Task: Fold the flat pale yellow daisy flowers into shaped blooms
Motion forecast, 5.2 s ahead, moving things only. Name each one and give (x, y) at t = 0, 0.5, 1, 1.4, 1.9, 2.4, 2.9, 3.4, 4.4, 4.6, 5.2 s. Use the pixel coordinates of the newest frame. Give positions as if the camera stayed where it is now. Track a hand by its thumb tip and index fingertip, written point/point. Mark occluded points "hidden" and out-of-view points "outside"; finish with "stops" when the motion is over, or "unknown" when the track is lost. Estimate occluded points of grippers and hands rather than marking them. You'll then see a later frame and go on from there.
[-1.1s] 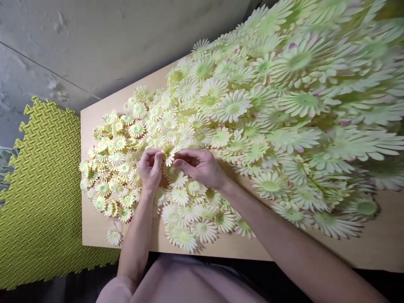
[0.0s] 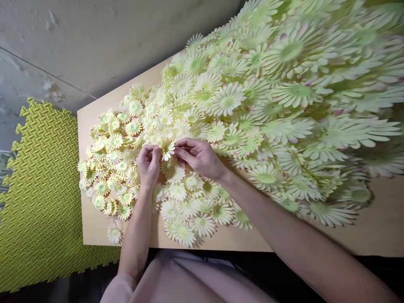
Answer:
stack of pale yellow daisy flowers: (168, 151) (163, 147) (172, 148) (163, 144) (171, 146) (174, 153) (164, 147) (162, 143) (172, 148) stops
left hand: (157, 147)/(158, 152) (158, 145)/(159, 149) (172, 150)/(166, 149) (153, 142)/(153, 149) (168, 147)/(163, 151) (170, 150)/(171, 143) (159, 145)/(163, 149) (152, 144)/(157, 148) (166, 148)/(169, 145) stops
right hand: (173, 152)/(173, 152) (180, 144)/(181, 146) (173, 151)/(173, 152) (186, 135)/(187, 140) (178, 156)/(181, 157) (174, 157)/(176, 155) (178, 149)/(180, 150) (216, 126)/(197, 148) (171, 162)/(170, 154) stops

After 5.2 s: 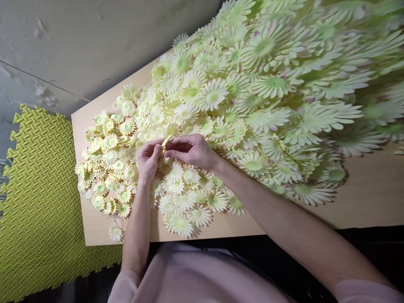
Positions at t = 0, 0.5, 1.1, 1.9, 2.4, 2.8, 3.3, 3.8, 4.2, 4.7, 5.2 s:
stack of pale yellow daisy flowers: (165, 145) (165, 145) (166, 146) (160, 142) (149, 140) (157, 140) (165, 141) stops
right hand: (165, 158)/(163, 151) (165, 159)/(163, 150) (166, 153)/(166, 151) (167, 144)/(171, 146) (189, 123)/(191, 128) (168, 155)/(171, 151) (167, 155)/(164, 147) (168, 152)/(166, 147) (169, 145)/(168, 146) (167, 151)/(167, 144) (168, 150)/(166, 147)

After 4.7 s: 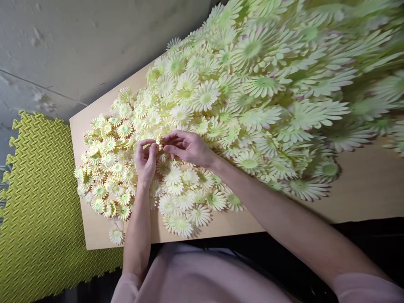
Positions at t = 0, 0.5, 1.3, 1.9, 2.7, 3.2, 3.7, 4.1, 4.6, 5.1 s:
stack of pale yellow daisy flowers: (159, 143) (161, 144) (162, 144) (162, 144) (154, 144) (151, 142) (165, 141) stops
pale yellow daisy flower: hidden hidden hidden hidden (163, 142) (163, 130) hidden hidden hidden hidden
left hand: (156, 145)/(156, 144) (157, 147)/(157, 145) (158, 147)/(158, 145) (158, 147)/(159, 145) (143, 145)/(149, 150) (144, 144)/(147, 149) (160, 148)/(163, 147) stops
right hand: (164, 152)/(164, 145) (164, 151)/(163, 148) (164, 152)/(163, 150) (164, 150)/(163, 149) (169, 141)/(169, 143) (171, 143)/(173, 147) (163, 155)/(165, 151) (163, 157)/(164, 150) (164, 154)/(162, 149) (166, 146)/(166, 149)

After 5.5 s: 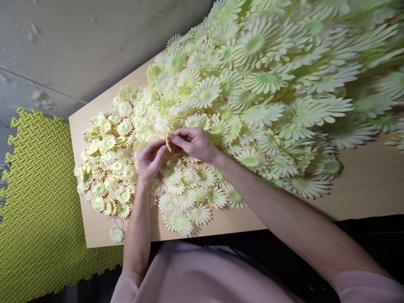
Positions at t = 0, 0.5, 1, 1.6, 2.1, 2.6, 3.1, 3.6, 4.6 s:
stack of pale yellow daisy flowers: (168, 142) (165, 143) (166, 142) (167, 141) (167, 141) (167, 140) (131, 141) (128, 140) (129, 144)
bunch of loose pale yellow daisies: (187, 198) (187, 198) (187, 198) (187, 198) (187, 198) (187, 198) (187, 198) (187, 198) (182, 182)
left hand: (166, 149)/(166, 142) (162, 147)/(164, 142) (162, 147)/(165, 142) (163, 147)/(166, 143) (164, 150)/(167, 143) (166, 150)/(166, 144) (124, 145)/(132, 146) (120, 147)/(127, 147) (120, 148)/(130, 147)
right hand: (166, 142)/(170, 148) (166, 154)/(166, 147) (166, 155)/(166, 149) (166, 154)/(166, 149) (166, 155)/(167, 150) (166, 153)/(166, 149) (193, 117)/(194, 123) (169, 150)/(160, 149) (162, 195)/(153, 160)

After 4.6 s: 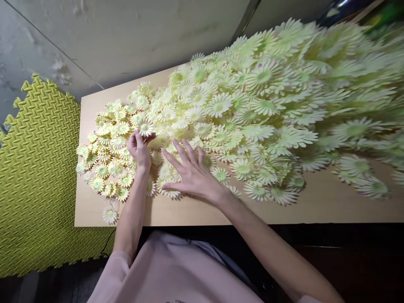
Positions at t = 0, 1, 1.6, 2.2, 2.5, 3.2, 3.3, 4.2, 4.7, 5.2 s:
stack of pale yellow daisy flowers: (146, 129) (149, 128) (158, 128) (173, 139) (175, 137) (174, 139) (174, 139) (155, 132) (171, 134) (176, 136)
bunch of loose pale yellow daisies: (183, 175) (202, 113) hidden hidden hidden hidden hidden hidden hidden hidden
left hand: (137, 130)/(145, 133) (140, 130)/(147, 132) (156, 132)/(157, 133) (169, 137)/(173, 137) (174, 139)/(172, 136) (174, 138)/(172, 136) (173, 137)/(172, 136) (147, 130)/(150, 139) (165, 133)/(168, 141) (175, 137)/(174, 136)
right hand: (163, 183)/(163, 149) (202, 127)/(208, 116) (179, 153)/(178, 151) (176, 144)/(176, 139) (180, 140)/(175, 140) (178, 139)/(174, 139) (177, 139)/(173, 139) (183, 131)/(179, 134) (178, 139)/(176, 140) (177, 140)/(174, 137)

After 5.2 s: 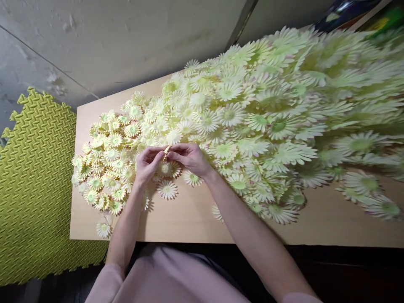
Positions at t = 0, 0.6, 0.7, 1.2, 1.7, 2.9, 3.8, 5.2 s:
stack of pale yellow daisy flowers: (167, 151) (167, 151) (167, 151) (167, 151) (166, 152) (163, 153) (155, 153) (162, 156)
pale yellow daisy flower: hidden hidden hidden hidden hidden hidden (167, 157) (175, 175)
left hand: (165, 153)/(165, 151) (164, 153)/(165, 151) (164, 153)/(165, 151) (164, 152)/(165, 151) (164, 152)/(165, 152) (159, 149)/(160, 151) (150, 145)/(153, 153) (161, 149)/(161, 153)
right hand: (167, 157)/(165, 152) (169, 155)/(165, 151) (169, 155)/(165, 151) (167, 156)/(164, 151) (166, 155)/(165, 154) (164, 157)/(166, 158) (174, 162)/(177, 165) (164, 160)/(163, 156)

